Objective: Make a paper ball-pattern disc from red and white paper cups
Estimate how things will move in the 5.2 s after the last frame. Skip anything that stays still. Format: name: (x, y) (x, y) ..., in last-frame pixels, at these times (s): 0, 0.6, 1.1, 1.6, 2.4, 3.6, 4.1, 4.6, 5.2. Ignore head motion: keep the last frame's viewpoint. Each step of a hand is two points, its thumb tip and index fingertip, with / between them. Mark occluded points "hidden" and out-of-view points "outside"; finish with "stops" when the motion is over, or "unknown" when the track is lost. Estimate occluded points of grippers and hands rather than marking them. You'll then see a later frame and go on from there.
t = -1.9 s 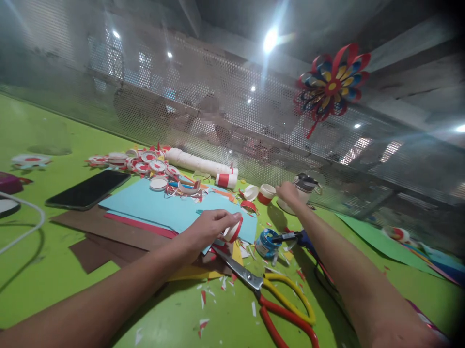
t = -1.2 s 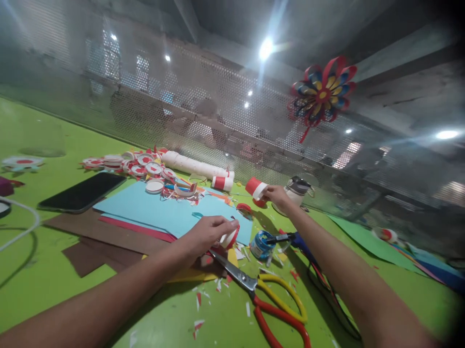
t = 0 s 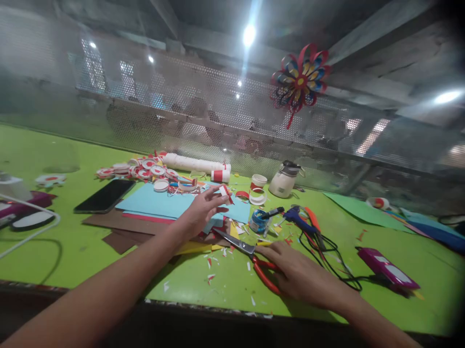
scissors with red and yellow handles: (252, 251) (266, 237) (258, 220) (262, 228) stops
short red and white paper cup base: (223, 195) (217, 181) (228, 190) stops
left hand: (228, 197)/(228, 187) (215, 180)/(216, 166) (232, 195)/(232, 185) (231, 197)/(228, 181) (227, 193)/(229, 183) stops
right hand: (278, 272)/(255, 256) (269, 251)/(258, 236) (248, 234)/(249, 221) (251, 241)/(252, 223) (266, 246)/(254, 225) (265, 244)/(252, 226) (265, 241)/(253, 227) (263, 242)/(252, 229) (267, 244)/(253, 225)

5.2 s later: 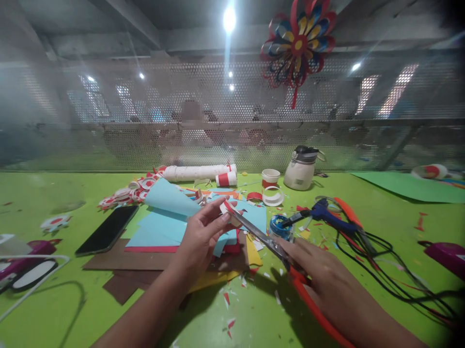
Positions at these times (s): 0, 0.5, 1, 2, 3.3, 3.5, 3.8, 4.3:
right hand: (296, 270)/(273, 243) (290, 270)/(271, 245) (290, 271)/(269, 250) (280, 273)/(267, 248) (277, 272)/(266, 249) (278, 271)/(265, 249) stops

